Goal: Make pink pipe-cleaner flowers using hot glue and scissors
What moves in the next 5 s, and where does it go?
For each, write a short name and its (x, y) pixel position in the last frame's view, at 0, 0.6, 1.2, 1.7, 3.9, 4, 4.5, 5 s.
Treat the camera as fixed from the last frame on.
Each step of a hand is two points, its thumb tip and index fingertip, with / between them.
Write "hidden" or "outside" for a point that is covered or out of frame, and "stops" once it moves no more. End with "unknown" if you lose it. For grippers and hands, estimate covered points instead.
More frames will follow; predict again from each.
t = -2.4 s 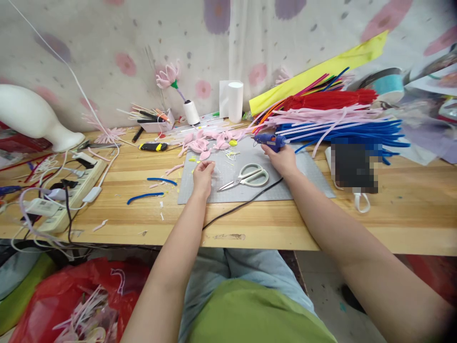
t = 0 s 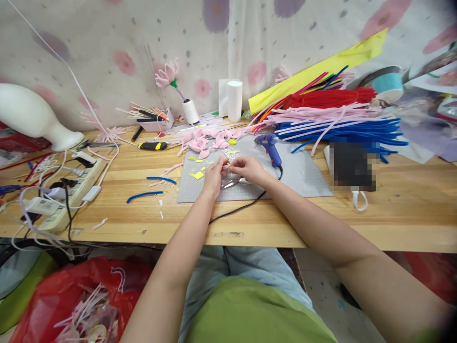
yellow-tipped white stamen: (227, 166) (236, 163) (238, 161) (238, 162) (222, 157) (223, 158) (227, 154) hidden
left hand: (225, 157)/(229, 160) (221, 157)/(217, 162) (218, 152)/(209, 150) unknown
right hand: (228, 169)/(231, 171) (236, 163)/(238, 164) (239, 163)/(240, 164) (239, 162)/(239, 164) (222, 156)/(225, 158) (222, 157)/(226, 161) (227, 153)/(230, 158) (216, 174)/(211, 169)

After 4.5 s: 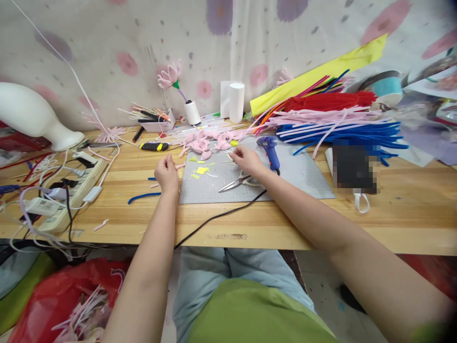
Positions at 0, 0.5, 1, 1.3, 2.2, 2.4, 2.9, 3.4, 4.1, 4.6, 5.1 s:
thin white stamen stick: hidden (213, 173) (213, 171) (213, 171) (212, 171) (212, 170) (212, 171) (213, 172) (205, 162) (207, 160) (209, 161)
left hand: (168, 154)/(174, 164) (166, 161)/(169, 170) (187, 162)/(186, 173) (187, 165)/(186, 166) (204, 173)/(207, 168) (201, 171)/(201, 167) (204, 173)/(203, 168) (191, 166)/(184, 162) (194, 171)/(188, 157) (203, 168)/(199, 156) (208, 162)/(198, 152)
right hand: (229, 154)/(232, 159) (218, 175)/(212, 171) (218, 171)/(218, 168) (219, 171)/(219, 165) (219, 173)/(218, 166) (219, 173)/(218, 166) (219, 173)/(217, 166) (216, 178)/(214, 171) (211, 165)/(208, 159) (213, 164)/(210, 157) (272, 155)/(281, 154)

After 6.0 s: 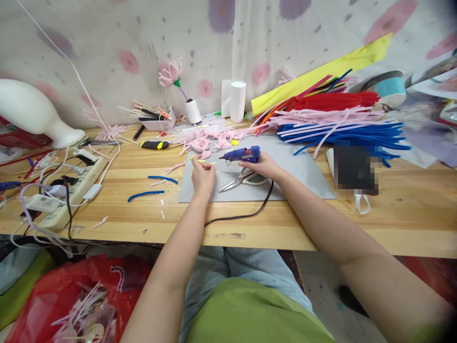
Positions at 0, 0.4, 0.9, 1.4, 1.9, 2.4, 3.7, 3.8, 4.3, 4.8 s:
blue hot glue gun: (243, 154) (239, 161) (238, 161) (239, 160) (257, 146) (269, 143) (273, 147) stops
small yellow paper piece: (202, 169) (202, 169) (202, 169) (202, 169) (202, 169) (202, 169) (197, 170) (197, 170) (227, 159) (225, 163)
thin white stamen stick: (212, 163) (213, 164) (213, 165) (213, 165) (214, 163) (195, 149) (183, 165) (183, 165) (205, 162) (216, 164)
left hand: (211, 167)/(203, 157) (212, 168)/(203, 157) (212, 168)/(205, 157) (212, 169)/(205, 157) (215, 166)/(204, 156) (198, 150)/(187, 147) (182, 165)/(173, 164) (182, 165)/(174, 164) (204, 164)/(198, 159) (216, 167)/(210, 160)
right hand: (237, 164)/(239, 162) (234, 170)/(235, 167) (233, 171)/(234, 167) (234, 170)/(236, 167) (249, 154)/(254, 155) (259, 149)/(266, 150) (197, 175)/(199, 174) (199, 174)/(199, 175) (226, 164)/(226, 159) (229, 164)/(227, 158)

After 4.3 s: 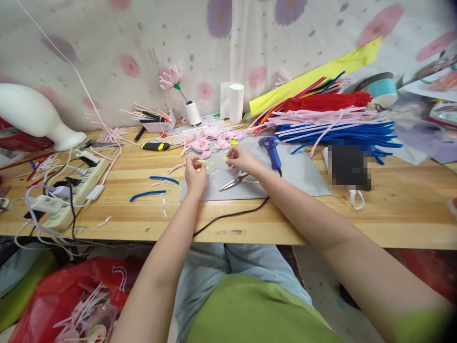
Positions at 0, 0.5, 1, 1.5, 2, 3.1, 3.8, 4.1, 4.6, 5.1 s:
small yellow paper piece: (227, 159) (225, 163) (223, 166) (223, 165) (223, 166) (224, 166) (224, 166) (225, 167) (225, 167) (220, 166)
thin white stamen stick: (205, 162) (216, 163) (219, 165) (219, 165) (220, 166) (222, 166) (225, 166) (225, 167) (225, 167) (220, 166)
left hand: (204, 164)/(199, 159) (216, 167)/(210, 160) (217, 168)/(213, 160) (217, 169)/(215, 161) (220, 171)/(215, 159) (218, 173)/(216, 149) (208, 159)/(204, 159) (225, 164)/(221, 165) (224, 167)/(217, 164) (223, 162)/(207, 163)

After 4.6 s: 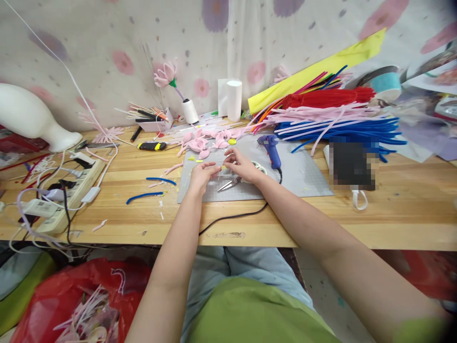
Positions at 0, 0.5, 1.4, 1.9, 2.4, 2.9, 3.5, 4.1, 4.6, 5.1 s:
small yellow paper piece: (223, 167) (218, 166) (220, 163) (220, 163) (220, 164) (219, 165) (218, 164) (218, 164) (213, 162) (210, 162)
thin white stamen stick: (223, 167) (218, 166) (219, 164) (219, 164) (219, 165) (218, 165) (218, 164) (217, 164) (211, 163) (207, 163)
left hand: (223, 167)/(215, 164) (221, 162)/(205, 163) (221, 163)/(208, 160) (221, 164)/(206, 160) (223, 164)/(204, 162) (220, 164)/(207, 163) (219, 159)/(212, 160) (220, 162)/(204, 162) (213, 162)/(201, 164) (209, 161)/(200, 164)
right hand: (225, 166)/(225, 157) (220, 166)/(223, 157) (222, 164)/(226, 155) (222, 165)/(226, 156) (222, 164)/(226, 155) (219, 169)/(223, 156) (219, 166)/(226, 156) (221, 167)/(226, 157) (247, 162)/(258, 162) (260, 145)/(264, 147)

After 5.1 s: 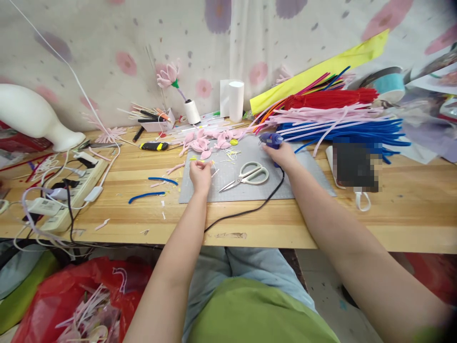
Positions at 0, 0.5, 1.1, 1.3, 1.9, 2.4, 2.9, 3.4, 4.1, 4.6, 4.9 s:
blue hot glue gun: (271, 141) (237, 157) (236, 159) (237, 158) (237, 158) (237, 157) (245, 150) (253, 146) (275, 140) (275, 145) (275, 145)
small yellow paper piece: (211, 162) (211, 162) (212, 164) (213, 164) (213, 163) (214, 163) (214, 165) (215, 165) (214, 163) (220, 162) (224, 163)
thin white stamen stick: (209, 163) (209, 163) (210, 165) (211, 164) (211, 164) (211, 164) (212, 165) (213, 165) (211, 164) (218, 163) (222, 163)
left hand: (211, 161)/(202, 164) (211, 162)/(203, 166) (211, 162)/(203, 166) (211, 162)/(203, 167) (212, 163)/(204, 167) (214, 163)/(205, 167) (214, 163)/(201, 165) (215, 163)/(199, 164) (212, 162)/(198, 161) (219, 161)/(205, 160) (223, 161)/(210, 160)
right hand: (262, 146)/(266, 147) (230, 166)/(234, 166) (231, 168)/(234, 169) (231, 168)/(234, 168) (231, 168)/(234, 167) (231, 166)/(232, 163) (237, 157)/(241, 159) (244, 152)/(249, 157) (267, 141)/(285, 129) (235, 156)/(236, 149) (227, 167)/(228, 159)

